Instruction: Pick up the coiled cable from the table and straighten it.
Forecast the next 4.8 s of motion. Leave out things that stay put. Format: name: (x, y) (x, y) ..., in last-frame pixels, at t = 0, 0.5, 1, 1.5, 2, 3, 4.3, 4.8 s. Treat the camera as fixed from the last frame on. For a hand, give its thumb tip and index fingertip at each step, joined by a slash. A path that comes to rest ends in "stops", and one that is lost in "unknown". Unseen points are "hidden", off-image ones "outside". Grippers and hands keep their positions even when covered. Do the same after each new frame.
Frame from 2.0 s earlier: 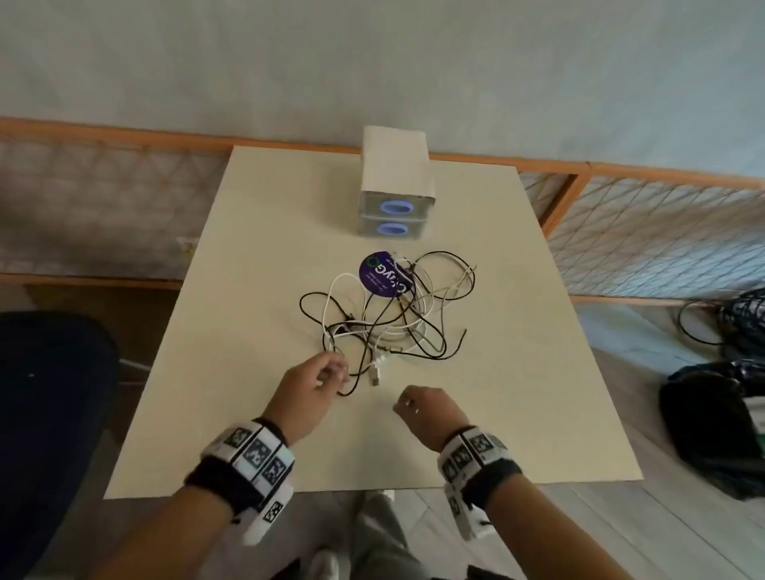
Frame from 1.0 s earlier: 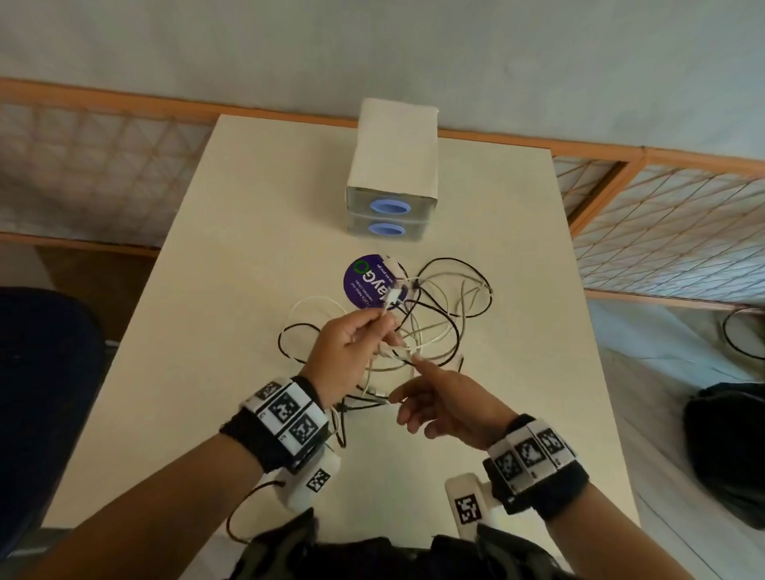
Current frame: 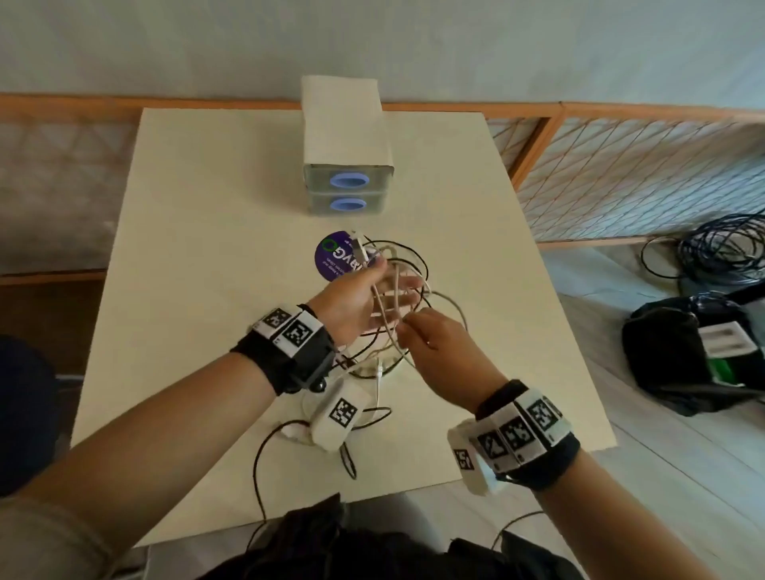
bunch of black and white cables: (388, 311) (410, 325) (439, 351) (443, 357) (439, 355) (397, 323) (393, 339) (417, 357)
left hand: (382, 255)/(411, 271) (415, 300)/(435, 310) (446, 325)/(440, 335) (448, 333)/(435, 325) (429, 304)/(428, 297) (397, 259)/(403, 286) (361, 273)/(363, 259) (377, 331)/(394, 353)
right hand: (399, 326)/(400, 349) (422, 319)/(407, 327) (443, 384)/(434, 375) (481, 360)/(472, 372) (475, 281)/(466, 296) (416, 319)/(406, 310) (507, 406)/(501, 416) (490, 419)/(476, 396)

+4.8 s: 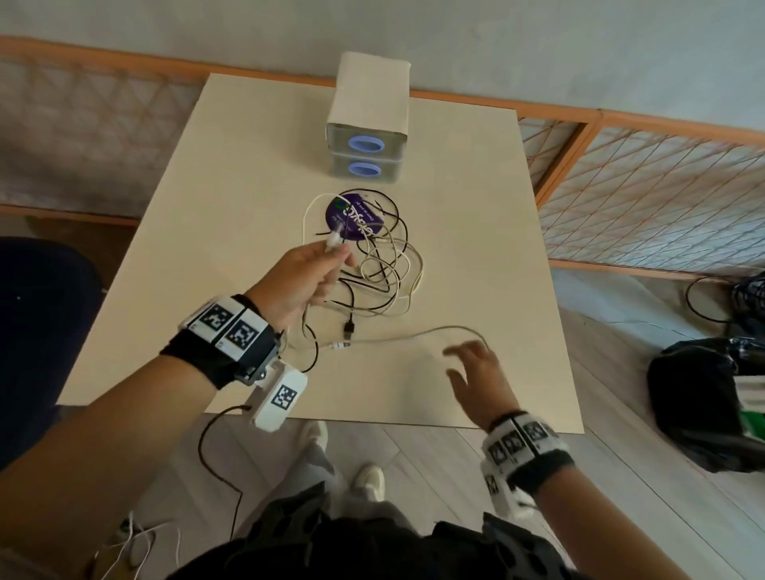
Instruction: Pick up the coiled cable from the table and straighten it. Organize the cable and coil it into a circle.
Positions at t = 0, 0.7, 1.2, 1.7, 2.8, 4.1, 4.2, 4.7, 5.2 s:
bunch of black and white cables: (368, 263) (353, 286) (330, 279) (306, 282) (350, 295) (357, 311) (354, 310) (360, 304) (373, 295)
left hand: (344, 243)/(355, 265) (326, 322)/(349, 331) (313, 327)/(333, 328) (300, 286)/(268, 323) (382, 339)/(390, 341) (352, 290)/(376, 303) (364, 303)/(380, 311) (390, 311)/(400, 312) (371, 252)/(374, 251)
right hand: (450, 370)/(443, 349) (362, 366)/(355, 351) (333, 342)/(339, 341) (312, 344)/(296, 376) (375, 354)/(386, 341) (407, 463)/(393, 471) (402, 418)/(395, 406) (373, 347)/(369, 355) (398, 462)/(387, 468)

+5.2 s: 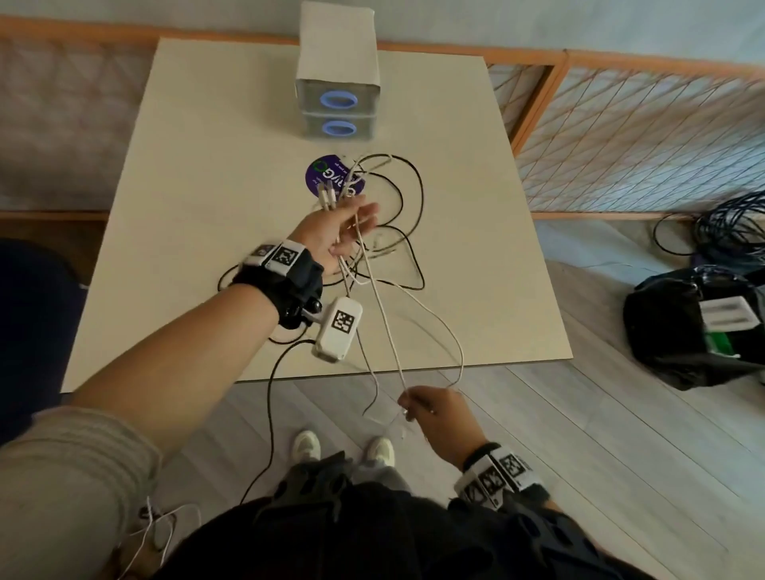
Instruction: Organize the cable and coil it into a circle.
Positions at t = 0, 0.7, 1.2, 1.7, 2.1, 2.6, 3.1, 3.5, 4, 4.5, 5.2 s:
bunch of black and white cables: (368, 245) (349, 255) (331, 263) (301, 264) (327, 253) (357, 244) (335, 257) (329, 254) (372, 246) (363, 260) (346, 258)
left hand: (361, 203)/(365, 201) (330, 204)/(338, 201) (342, 297)/(363, 301) (286, 277)/(302, 294) (317, 276)/(339, 276) (368, 241)/(349, 269) (310, 249)/(328, 271) (322, 292)/(300, 317) (353, 251)/(372, 266) (369, 282)/(374, 286) (348, 267)/(357, 273)
right hand: (409, 400)/(399, 407) (404, 417)/(394, 423) (357, 378)/(352, 388) (361, 316)/(334, 293) (356, 283)/(349, 276) (380, 284)/(356, 317) (333, 306)/(357, 346) (340, 235)/(336, 240) (365, 270)/(359, 290) (368, 314)/(359, 318) (364, 323)/(354, 333)

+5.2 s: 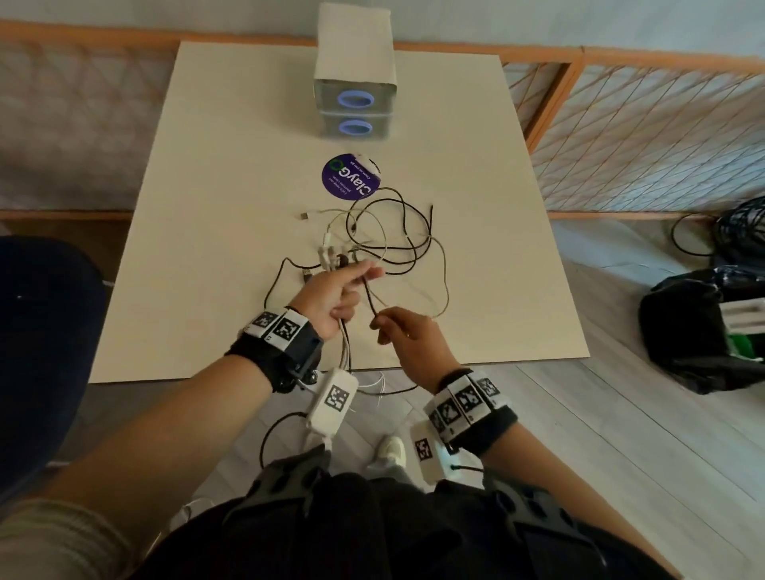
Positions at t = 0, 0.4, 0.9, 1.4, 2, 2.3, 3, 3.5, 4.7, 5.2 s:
bunch of black and white cables: (365, 254) (364, 270) (359, 270) (369, 273) (347, 269) (330, 304) (317, 272) (288, 270) (373, 304) (358, 332)
left hand: (366, 262)/(375, 268) (386, 322)/(388, 336) (356, 258)/(380, 273) (390, 276)/(399, 283) (355, 270)/(369, 285) (333, 326)/(327, 343) (290, 279)/(276, 269) (300, 275)/(292, 291) (389, 292)/(416, 306) (371, 325)/(399, 328)
right hand: (381, 318)/(372, 327) (394, 320)/(383, 322) (399, 374)/(381, 375) (392, 306)/(382, 306) (443, 430)/(432, 442) (410, 403)/(405, 398) (378, 373)/(377, 380) (309, 259)/(319, 241) (430, 354)/(419, 339) (418, 320)/(406, 318)

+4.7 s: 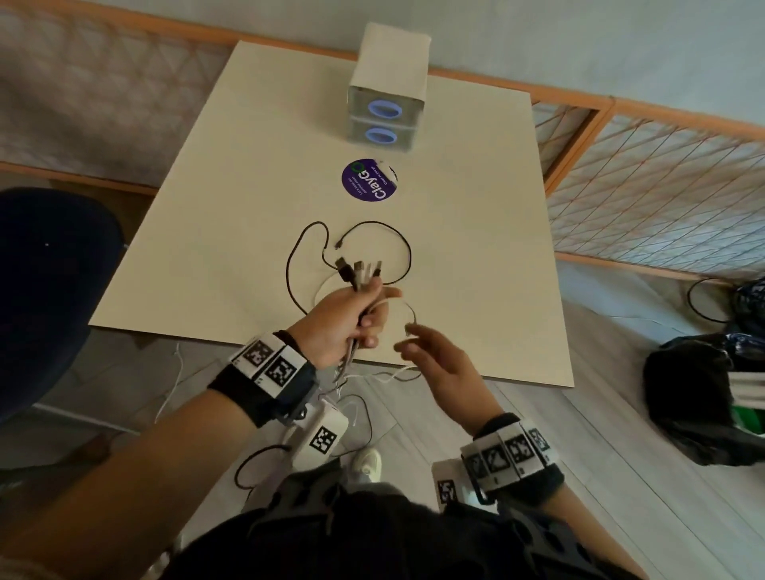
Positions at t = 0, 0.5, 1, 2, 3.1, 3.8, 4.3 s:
bunch of black and white cables: (361, 287) (342, 310) (307, 307) (291, 364) (367, 366) (277, 386) (251, 363)
left hand: (378, 278)/(401, 296) (354, 305)/(382, 314) (316, 295)/(316, 325) (313, 337)/(273, 373) (406, 337)/(389, 379) (324, 336)/(288, 353) (253, 330)/(213, 339)
right hand: (408, 345)/(401, 331) (400, 309)/(390, 306) (363, 298)/(359, 295) (278, 470)/(277, 498) (344, 438)/(332, 409) (352, 320)/(353, 298) (348, 389)/(339, 362)

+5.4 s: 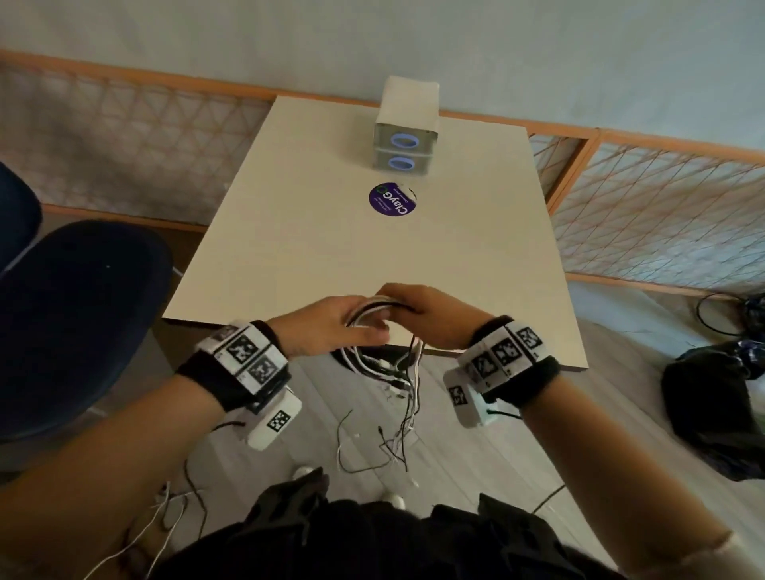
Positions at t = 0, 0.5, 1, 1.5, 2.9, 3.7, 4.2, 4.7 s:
bunch of black and white cables: (382, 341) (397, 336) (379, 297) (356, 326) (356, 281) (350, 313) (340, 331) (343, 326)
left hand: (393, 334)/(386, 318) (385, 272)/(391, 291) (387, 263)/(390, 276) (388, 279)/(386, 302) (330, 237)/(338, 192) (382, 296)/(423, 286) (346, 362)/(370, 319) (368, 350)/(398, 320)
right hand: (383, 309)/(374, 313) (434, 289)/(439, 276) (416, 283)/(390, 299) (389, 303)/(390, 261) (397, 333)/(400, 346) (390, 298)/(385, 320) (359, 328)/(344, 324) (364, 306)/(348, 326)

